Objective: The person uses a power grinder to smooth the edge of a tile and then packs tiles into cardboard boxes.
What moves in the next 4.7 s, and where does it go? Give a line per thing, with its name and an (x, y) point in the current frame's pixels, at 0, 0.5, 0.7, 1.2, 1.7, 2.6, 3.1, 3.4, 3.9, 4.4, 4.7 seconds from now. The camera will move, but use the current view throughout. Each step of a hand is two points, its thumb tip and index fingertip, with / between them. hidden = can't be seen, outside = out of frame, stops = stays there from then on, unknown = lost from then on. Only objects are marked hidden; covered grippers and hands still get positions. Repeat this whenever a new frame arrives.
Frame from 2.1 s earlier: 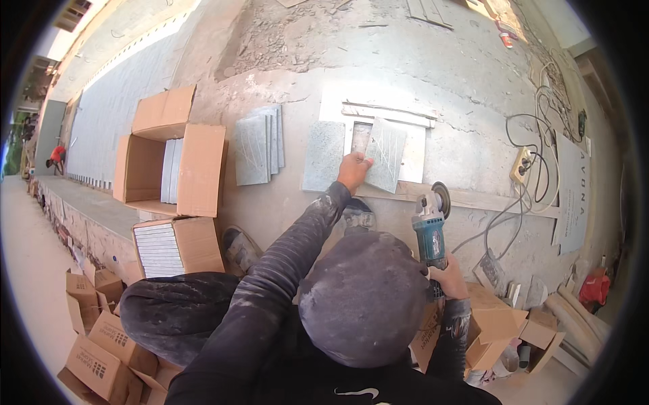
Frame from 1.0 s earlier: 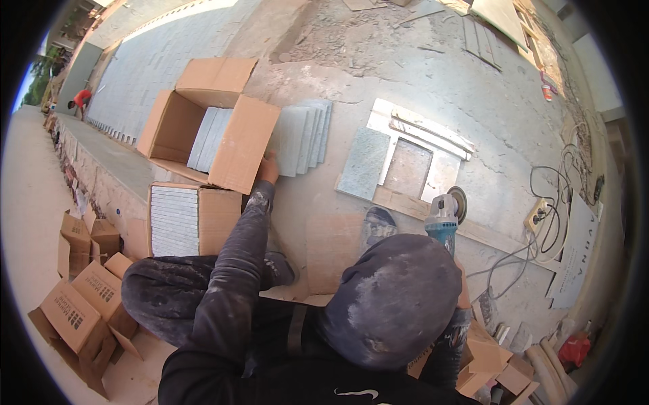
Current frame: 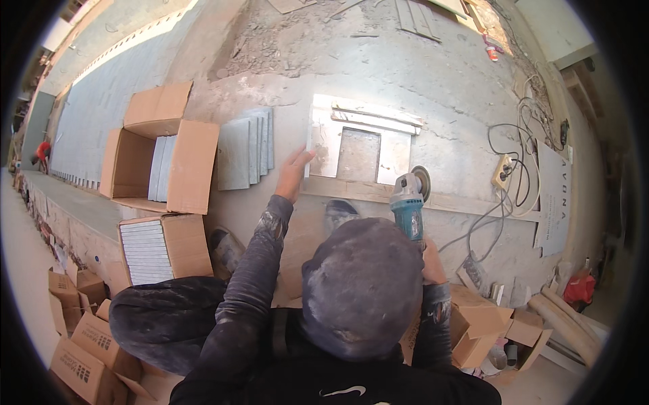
teal angle grinder: (408, 208) (411, 205) (412, 204) (428, 219) (432, 226) (432, 226) (382, 195) (361, 187) (358, 192) (359, 166) (365, 159)
grey-blue stone tile: (308, 147) (299, 128) (302, 127) (369, 161) (377, 158) (381, 163) (383, 145) (384, 162) (382, 164) (386, 164) (387, 161)
left hand: (313, 153)/(307, 145) (256, 139)/(310, 124) (261, 137)/(317, 124) (378, 184)/(359, 160) (390, 184)/(369, 159) (368, 162)/(362, 160) (361, 209)/(363, 189) (351, 216)/(355, 198) (349, 213)/(352, 197) (353, 218)/(357, 198) (349, 210)/(354, 196)
right hand: (403, 250)/(406, 234) (406, 246)/(408, 231) (410, 248)/(412, 232) (420, 252)/(424, 243) (422, 258)/(426, 250) (423, 257)/(424, 247) (371, 223)/(374, 210) (350, 215)/(360, 206) (345, 219)/(354, 210) (345, 188)/(350, 186) (354, 182)/(361, 179)

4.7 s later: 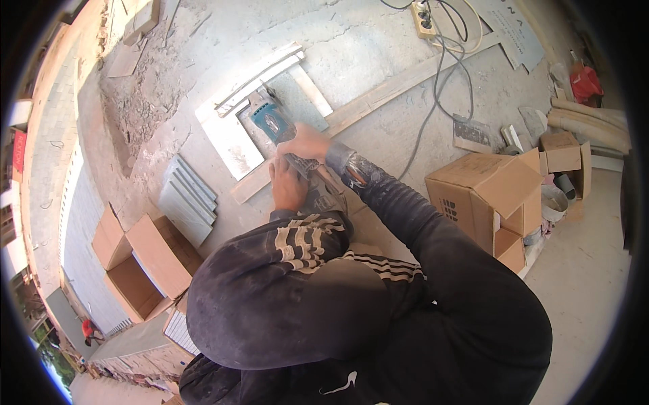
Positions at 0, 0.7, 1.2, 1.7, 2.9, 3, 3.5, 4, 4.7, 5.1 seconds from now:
teal angle grinder: (274, 124) (292, 141) (289, 123) (306, 141) (304, 139) (298, 136) (302, 133) (349, 153) (368, 132) (329, 124)
grey-blue stone tile: (298, 104) (302, 109) (300, 102) (287, 104) (289, 99) (290, 99) (289, 99) (291, 107) (256, 133) (194, 208)
left hand: (303, 173)/(298, 158) (305, 171)/(299, 154) (309, 173)/(297, 150) (307, 173)/(297, 150) (307, 173)/(296, 150) (308, 173)/(297, 149) (309, 173)/(296, 147) (307, 169)/(294, 147) (250, 147)/(256, 144) (188, 223)/(188, 223)
right hand: (278, 153)/(289, 139) (297, 174)/(301, 162) (299, 154)/(307, 137) (311, 174)/(313, 163) (324, 166)/(318, 146) (320, 160)/(311, 139) (327, 155)/(318, 137) (372, 181)/(368, 164) (400, 182)/(392, 169) (372, 175)/(364, 163)

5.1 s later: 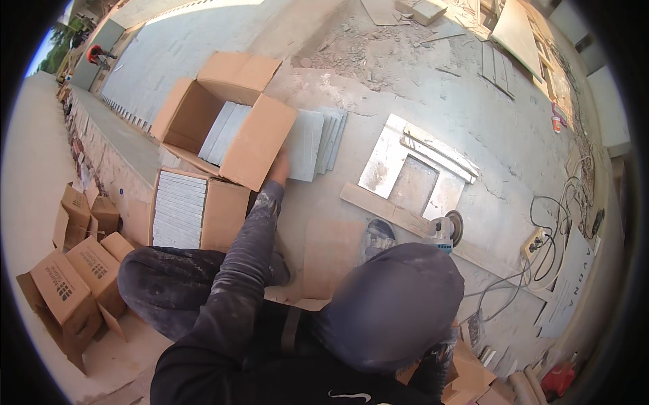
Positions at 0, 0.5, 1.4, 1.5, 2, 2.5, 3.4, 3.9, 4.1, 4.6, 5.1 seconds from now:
teal angle grinder: (444, 233) (438, 208) (437, 149) (436, 150) (439, 157) (430, 165) (495, 207) stops
left hand: (282, 143)/(279, 143) (291, 147)/(281, 144) (399, 225)/(403, 215) (400, 224)/(404, 213) (403, 225)/(410, 210) (386, 239)/(392, 227) (343, 189)/(341, 183) (321, 149)/(317, 140) (304, 126)/(301, 116) (200, 128)/(196, 115) (176, 130)/(175, 116)
right hand: (427, 285)/(429, 274) (429, 248)/(428, 241) (419, 177)/(424, 173) (418, 176)/(423, 173) (416, 180)/(421, 177) (409, 190)/(414, 187) (476, 216)/(491, 224) (479, 212)/(491, 223) (479, 211)/(492, 220) (487, 210)/(502, 224) (440, 132)/(467, 117)

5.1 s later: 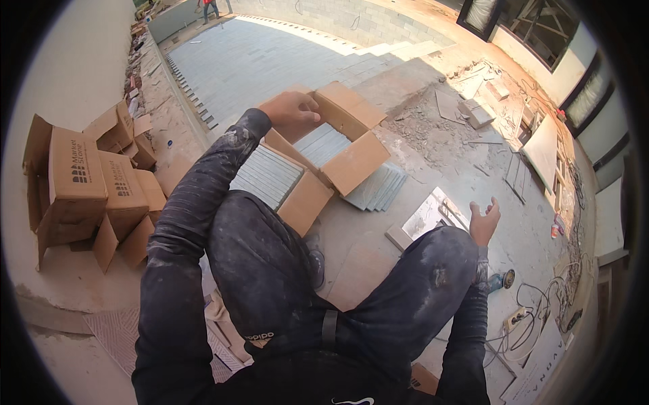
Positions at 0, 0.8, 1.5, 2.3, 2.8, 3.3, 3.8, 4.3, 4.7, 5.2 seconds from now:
small stack of grey-blue tiles: (378, 188) (378, 188) (376, 204) (376, 202) (380, 202) (377, 204) (380, 204) (383, 211) (404, 228) (432, 217)
left hand: (318, 118)/(314, 109) (357, 233)/(349, 226) (354, 204)/(351, 206) (357, 200)/(353, 200) (358, 202)/(354, 200) (359, 203)/(355, 201) (360, 204)/(356, 200) (363, 211)/(355, 208) (386, 230)/(381, 218) (412, 216)/(413, 202)
right hand: (474, 205)/(493, 200) (383, 181)/(392, 174) (373, 175)/(377, 169) (380, 185)/(392, 177) (385, 183)/(401, 181) (382, 186)/(399, 180) (387, 185)/(400, 185) (396, 204)/(399, 201) (427, 237)/(435, 225) (446, 235)/(452, 226)

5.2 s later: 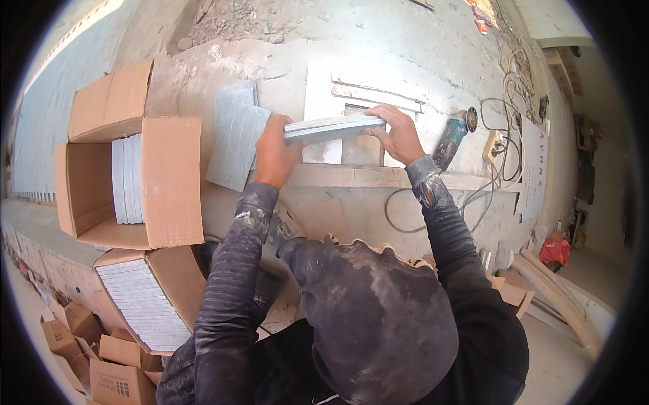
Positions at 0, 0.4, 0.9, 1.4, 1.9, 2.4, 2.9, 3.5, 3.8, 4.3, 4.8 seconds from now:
small stack of grey-blue tiles: (334, 128) (326, 134) (326, 136) (334, 132) (323, 133) (312, 76) (69, 200) (95, 196) (103, 197) (119, 191) (122, 193)
left hand: (303, 142)/(290, 126) (298, 147)/(287, 131) (301, 136)/(291, 131) (302, 130)/(297, 126) (324, 156)/(298, 139) (117, 212)/(112, 208) (156, 186)/(130, 186) (163, 195)/(128, 188) (164, 197)/(139, 197) (154, 196)/(145, 206) (148, 194)/(141, 208)
right hand: (368, 132)/(369, 114) (363, 138)/(362, 118) (355, 138)/(363, 113) (375, 117)/(366, 110) (343, 137)/(328, 121) (338, 90)/(316, 63) (75, 184)/(61, 183) (92, 172)/(84, 183) (100, 171)/(94, 180) (116, 167)/(111, 176) (130, 176)/(117, 179)

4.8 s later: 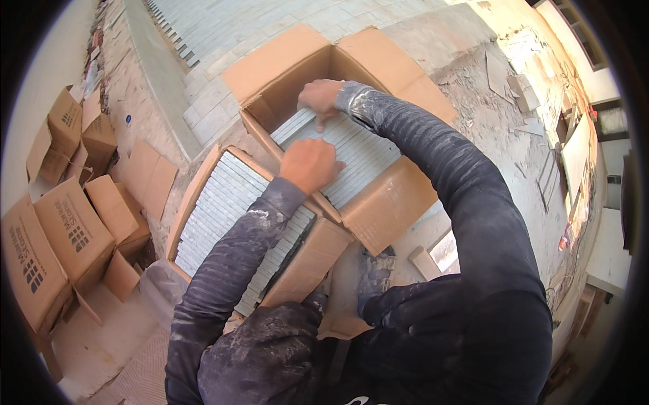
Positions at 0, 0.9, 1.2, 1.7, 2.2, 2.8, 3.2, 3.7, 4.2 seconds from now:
small stack of grey-blue tiles: (295, 126) (302, 122) (313, 121) (318, 117) stops
left hand: (344, 167)/(319, 165) (328, 163)/(300, 134) (316, 146)/(298, 132) (310, 126)/(290, 103) (304, 127)/(290, 97) (305, 130)/(293, 97) (308, 130)/(296, 101) (311, 131)/(300, 108) (313, 130)/(301, 110)
right hand: (325, 128)/(305, 113) (308, 135)/(307, 109) (315, 131)/(309, 107) (470, 156)/(478, 143) (413, 195)/(428, 154) (407, 200)/(420, 166) (406, 209)/(392, 170) (414, 215)/(392, 176) (417, 219)/(408, 184)

